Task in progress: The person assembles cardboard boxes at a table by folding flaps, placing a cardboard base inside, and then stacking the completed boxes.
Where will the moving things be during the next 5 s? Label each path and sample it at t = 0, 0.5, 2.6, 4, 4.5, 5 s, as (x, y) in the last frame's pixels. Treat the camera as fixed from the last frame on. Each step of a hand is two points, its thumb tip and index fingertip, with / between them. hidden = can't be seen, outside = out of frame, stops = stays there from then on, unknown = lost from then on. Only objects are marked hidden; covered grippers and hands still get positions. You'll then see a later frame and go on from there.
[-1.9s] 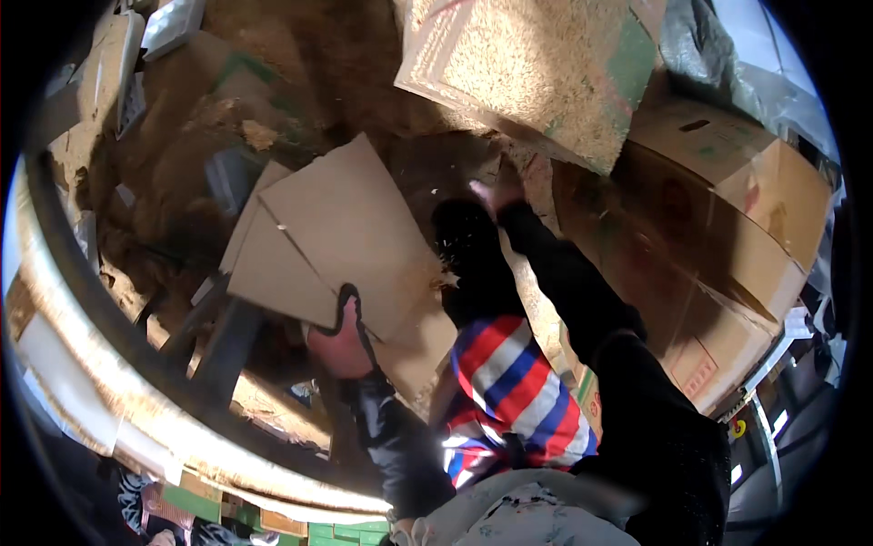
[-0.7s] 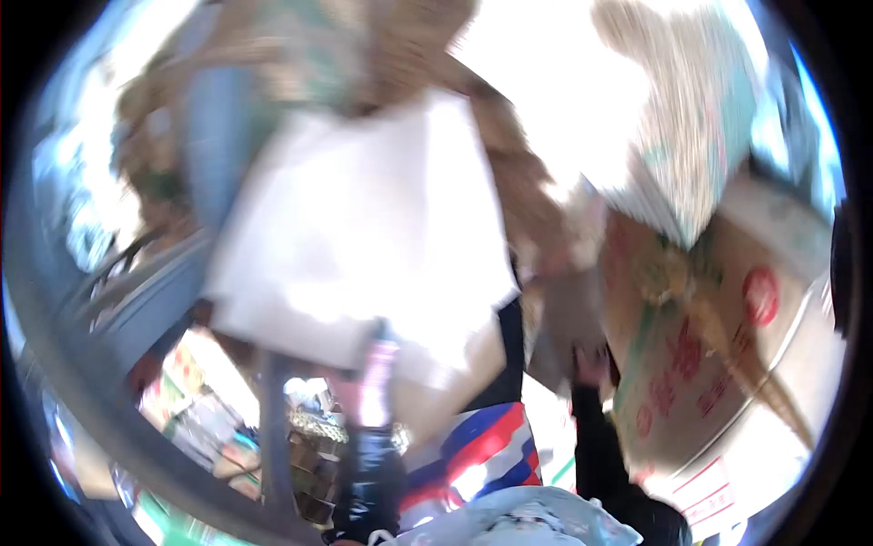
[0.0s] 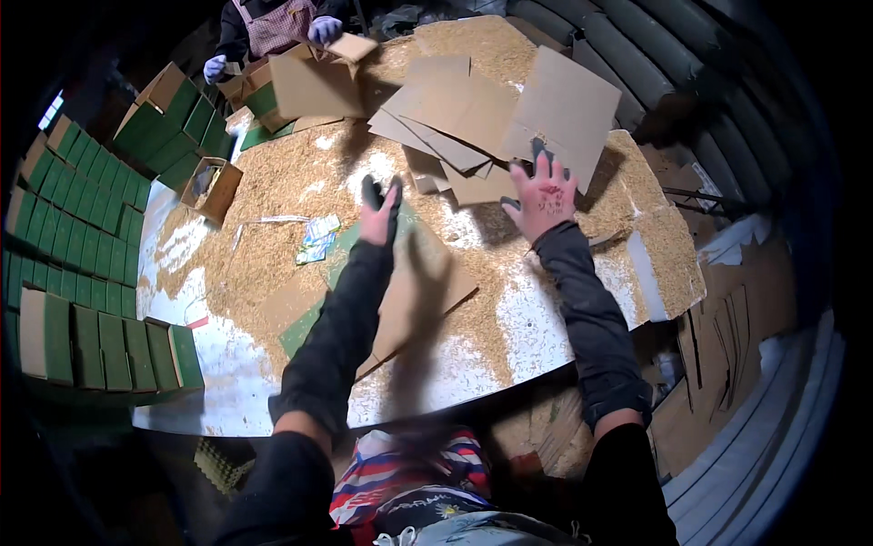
brown cardboard sheet: (562, 116) (519, 109) stops
green and brown cardboard box: (389, 293) (358, 303) (392, 303) (463, 295) (410, 319) (415, 322)
white foam tray of husks: (614, 184) (614, 184) (614, 184) (335, 276) (393, 323) (381, 304)
brown cardboard sheet: (316, 87) (335, 178) stops
left hand: (397, 204)/(379, 188) (301, 349)/(283, 337) (312, 355)/(316, 342) (297, 283)/(322, 266) (349, 298)/(337, 262) (313, 269)/(299, 271)
right hand: (522, 206)/(526, 178) (398, 347)/(406, 304) (469, 276)/(478, 269) (449, 298)/(436, 282) (461, 313)/(469, 282) (343, 225)/(338, 207)

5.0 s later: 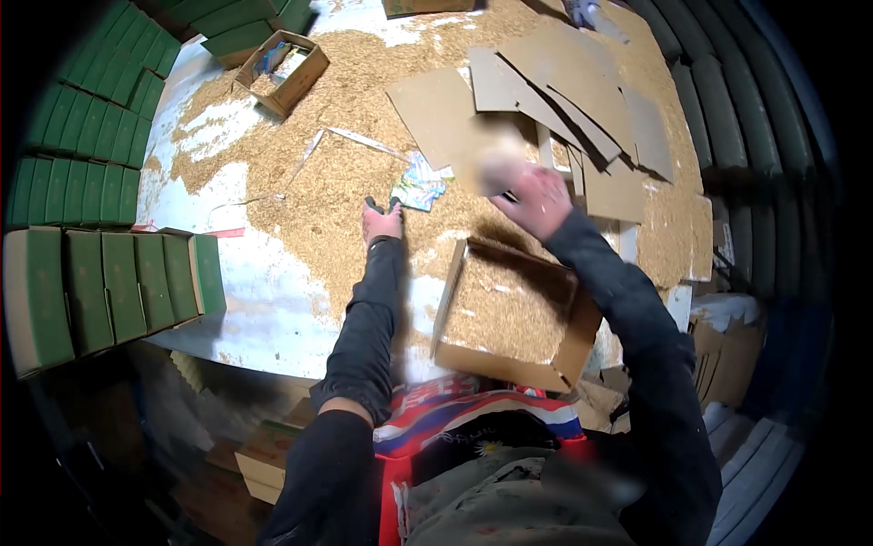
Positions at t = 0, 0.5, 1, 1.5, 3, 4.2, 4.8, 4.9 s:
brown cardboard sheet: (443, 116) (449, 79) (530, 312) (506, 309) hidden hidden hidden hidden
small knife: hidden hidden hidden hidden hidden (581, 451) (552, 433) (549, 427)
left hand: (401, 206)/(379, 200) (389, 204)/(383, 191) (462, 319)/(482, 302) (435, 289)/(425, 249) (384, 402)/(397, 376) (585, 448)/(586, 448) (553, 418)/(554, 412) (549, 406)/(551, 399)
right hand: (493, 201)/(491, 176) (504, 108)/(502, 93) (567, 380)/(563, 369) (576, 329)/(589, 303) (420, 420)/(426, 406) (579, 465)/(581, 455) (548, 447)/(560, 435) (553, 445)/(560, 433)

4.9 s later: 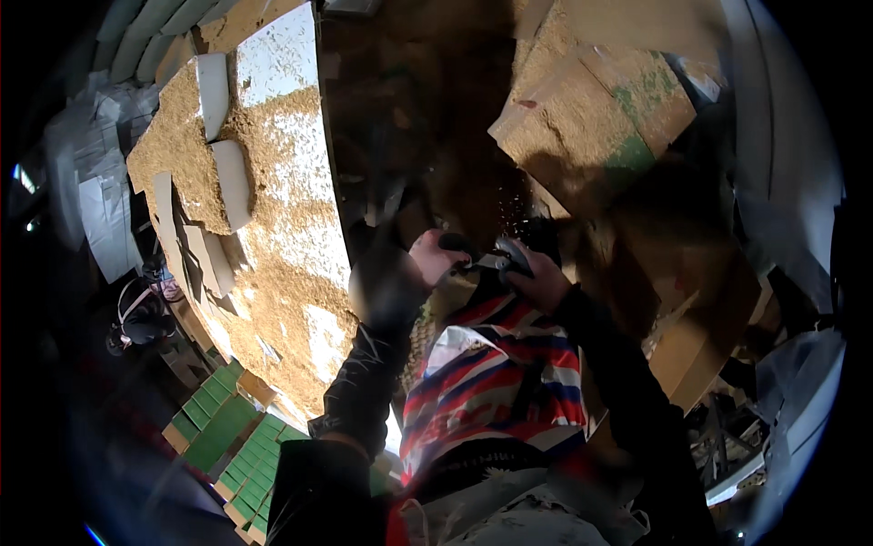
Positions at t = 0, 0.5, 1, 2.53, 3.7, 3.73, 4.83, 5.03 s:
small knife: (488, 261) (390, 88) (356, 98) hidden hidden hidden hidden hidden
stack of flattened green and brown boxes: hidden hidden hidden (497, 54) (287, 394) stops
green and brown cardboard box: hidden hidden hidden hidden (276, 396) (276, 396) (258, 406) (243, 398)
left hand: (456, 252)/(453, 240) (451, 260)/(447, 252) (430, 241)/(429, 234) (427, 243)/(455, 229) (341, 421)/(334, 407) (335, 422)/(329, 408) (279, 424)/(269, 411) (246, 406)/(248, 390)
right hand: (508, 274)/(504, 243) (387, 115)/(396, 93) (364, 122)/(376, 102) (608, 139)/(609, 102) (323, 405)/(310, 402) (325, 408)/(311, 404) (240, 378)/(214, 383) (239, 379)/(209, 382)

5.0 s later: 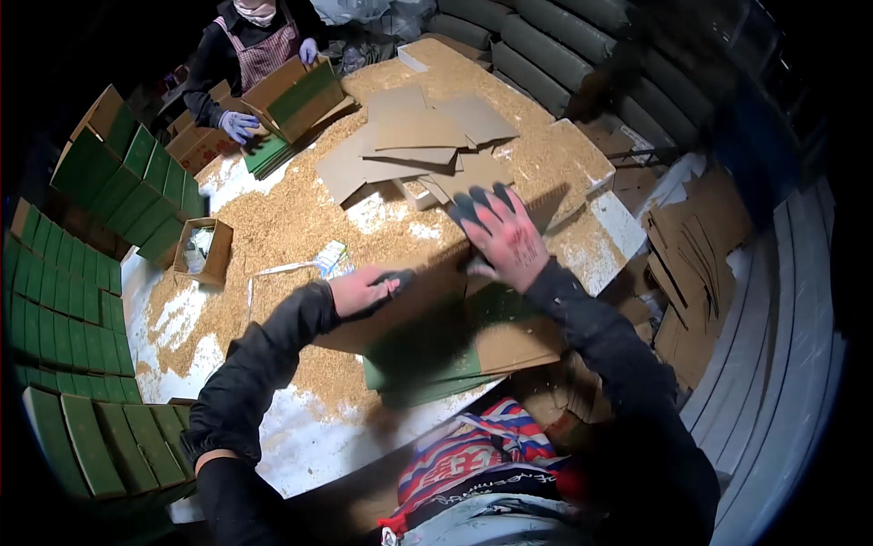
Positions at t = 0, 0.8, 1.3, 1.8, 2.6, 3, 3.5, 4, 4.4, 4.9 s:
green and brown cardboard box: (443, 280) (463, 266) (458, 249) (431, 319) (442, 305) (468, 325) (478, 271) (466, 264) stops
white foam tray of husks: (539, 175) (539, 175) (539, 175) (563, 167) (580, 204) (437, 228) (477, 284) stops
brown cardboard sheet: hidden (464, 140) (464, 140) (464, 140) (464, 140) (464, 140) (464, 140) (464, 140) (480, 138) (560, 84)
small colorful leaflet: hidden hidden hidden hidden hidden hidden hidden (329, 275) (333, 261) (439, 216)
left hand: (386, 280)/(391, 274) (461, 259)/(472, 232) (399, 355)/(381, 318) (352, 333)/(331, 310) (371, 318)/(349, 302) (398, 261)/(384, 244) (407, 276)/(391, 251) (334, 278)/(322, 271) (327, 276)/(317, 272) (405, 258)/(402, 233)
right hand: (477, 269)/(470, 223) (515, 292)/(527, 225) (551, 224)/(537, 217) (532, 202)/(544, 186) (631, 216)/(640, 213) (548, 229)/(527, 219) (534, 260)/(536, 232) (532, 160)/(531, 167) (531, 140)/(526, 144) (594, 136)/(597, 118)

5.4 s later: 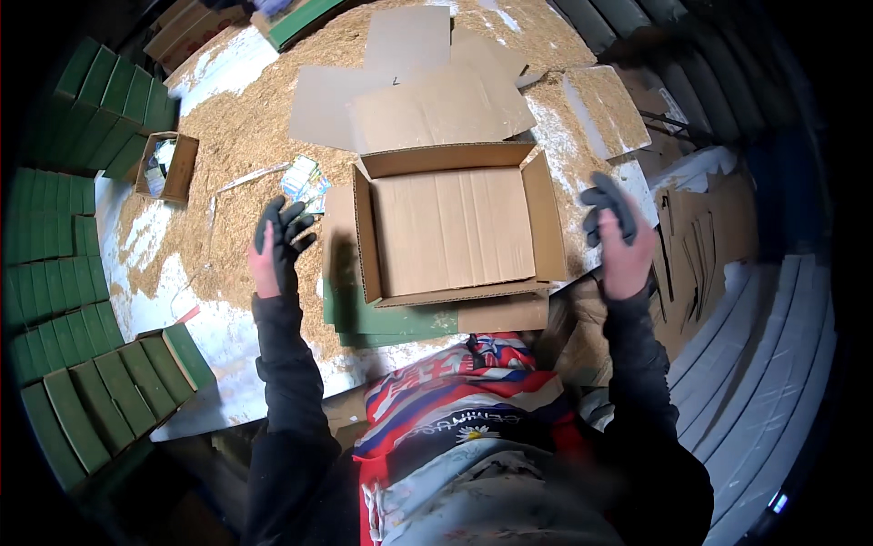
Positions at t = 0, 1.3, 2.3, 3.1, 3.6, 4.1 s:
green and brown cardboard box: hidden hidden (466, 293) (470, 230) (464, 253) (475, 249)

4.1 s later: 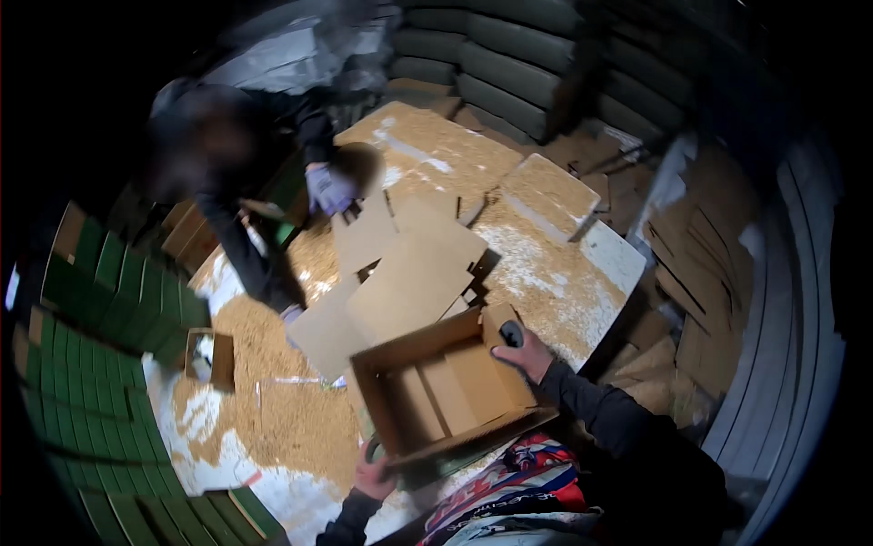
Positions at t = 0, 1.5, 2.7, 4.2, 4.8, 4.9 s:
green and brown cardboard box: (443, 389) (444, 391) (387, 374) hidden hidden hidden
white foam tray of husks: (548, 197) (426, 399) (394, 399) hidden hidden hidden
brown cardboard sheet: (416, 280) (416, 280) (365, 223) hidden hidden hidden
green and brown cardboard box: hidden hidden hidden outside outside (386, 461)
left hand: (400, 468)/(390, 443) (379, 391)/(357, 368) (354, 386)/(339, 366) unknown
right hand: (496, 348)/(500, 333) (507, 355)/(506, 327) (354, 159)/(344, 143) unknown

